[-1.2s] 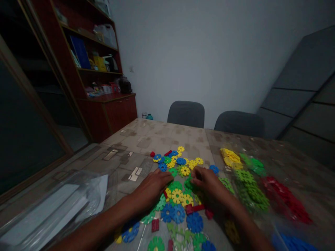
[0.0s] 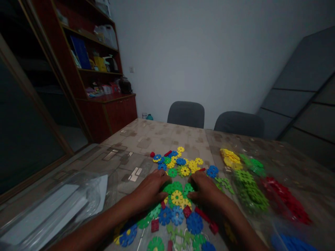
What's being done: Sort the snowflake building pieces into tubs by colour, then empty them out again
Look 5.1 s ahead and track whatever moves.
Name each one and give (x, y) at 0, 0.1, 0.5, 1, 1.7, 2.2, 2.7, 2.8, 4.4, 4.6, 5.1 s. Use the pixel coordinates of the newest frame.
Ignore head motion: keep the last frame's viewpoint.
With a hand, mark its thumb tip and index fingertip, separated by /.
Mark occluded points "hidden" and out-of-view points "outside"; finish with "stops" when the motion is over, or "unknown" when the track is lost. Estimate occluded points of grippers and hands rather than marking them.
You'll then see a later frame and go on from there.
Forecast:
pile of mixed-colour snowflake pieces: (176, 199) (176, 199) (176, 200) (176, 200) (176, 200) (176, 200) (176, 200) (176, 200) (172, 198) (172, 195) (169, 195)
bunch of green snowflake discs: hidden hidden (178, 186) (175, 183) (181, 181) (247, 187) (315, 193) (295, 179) hidden hidden hidden
left hand: (165, 194)/(171, 186) (164, 194)/(170, 189) (168, 185)/(169, 191) (168, 185)/(163, 187) (175, 181)/(174, 183) (173, 184)/(174, 185) (173, 187)/(172, 192) (172, 187)/(172, 193) (153, 187)/(161, 171) (157, 168)/(161, 154) (172, 159)/(172, 157)
right hand: (191, 196)/(190, 187) (192, 196)/(191, 188) (188, 190)/(183, 184) (184, 186)/(180, 180) (186, 184)/(181, 178) unknown

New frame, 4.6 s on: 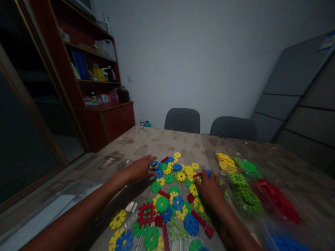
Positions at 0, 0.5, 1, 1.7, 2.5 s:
pile of mixed-colour snowflake pieces: (169, 203) (166, 203) (169, 203) (167, 205) (166, 210)
left hand: (153, 175)/(158, 161) (168, 165)/(168, 164) (179, 164)/(180, 161) (164, 174)/(167, 171) (166, 179)/(172, 172)
right hand: (198, 178)/(202, 172) (191, 186)/(188, 177) (199, 200)/(198, 187) (185, 171)/(188, 169) (175, 172)/(176, 169)

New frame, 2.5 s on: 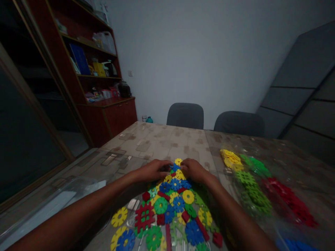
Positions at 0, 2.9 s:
right hand: (178, 169)/(179, 166) (193, 211)/(188, 194)

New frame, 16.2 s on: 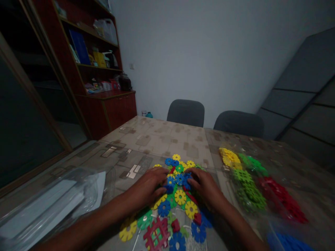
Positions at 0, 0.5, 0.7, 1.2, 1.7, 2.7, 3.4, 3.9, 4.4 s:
bunch of blue snowflake discs: (187, 181) (176, 186) (176, 187) (177, 188) (177, 188) (180, 187) (178, 189) (178, 193) (180, 193)
left hand: (167, 191)/(169, 187) (169, 193)/(172, 188) (169, 193)/(171, 190) (167, 190)/(172, 184) (168, 193)/(172, 191) (169, 187)/(170, 189) (171, 189)/(173, 189) (167, 185)/(169, 187) (167, 181)/(169, 182)
right hand: (189, 181)/(184, 175) (182, 186)/(182, 180) (184, 189)/(184, 183) (187, 191)/(187, 189) (186, 186)/(186, 187) (188, 184)/(184, 184) (182, 192)/(180, 193) (183, 197)/(180, 189) (181, 191)/(179, 189)

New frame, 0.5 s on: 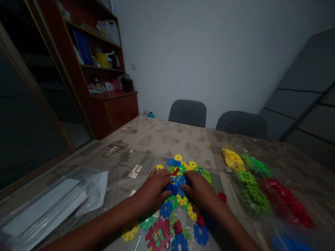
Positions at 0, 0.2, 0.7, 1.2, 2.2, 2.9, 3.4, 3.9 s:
bunch of blue snowflake discs: (177, 187) (177, 188) (178, 189) (178, 189) (181, 187) (179, 189) (179, 194) (182, 193)
left hand: (170, 194)/(173, 189) (170, 193)/(172, 190) (169, 190)/(173, 185) (169, 193)/(173, 192) (170, 187)/(171, 189) (173, 190)/(175, 189) (169, 185)/(170, 187) (168, 182)/(171, 182)
right hand: (183, 187)/(183, 181) (185, 189)/(185, 183) (188, 191)/(189, 190) (188, 187)/(187, 187) (190, 184)/(186, 184) (183, 193)/(182, 193) (185, 198)/(182, 190) (183, 192)/(180, 189)

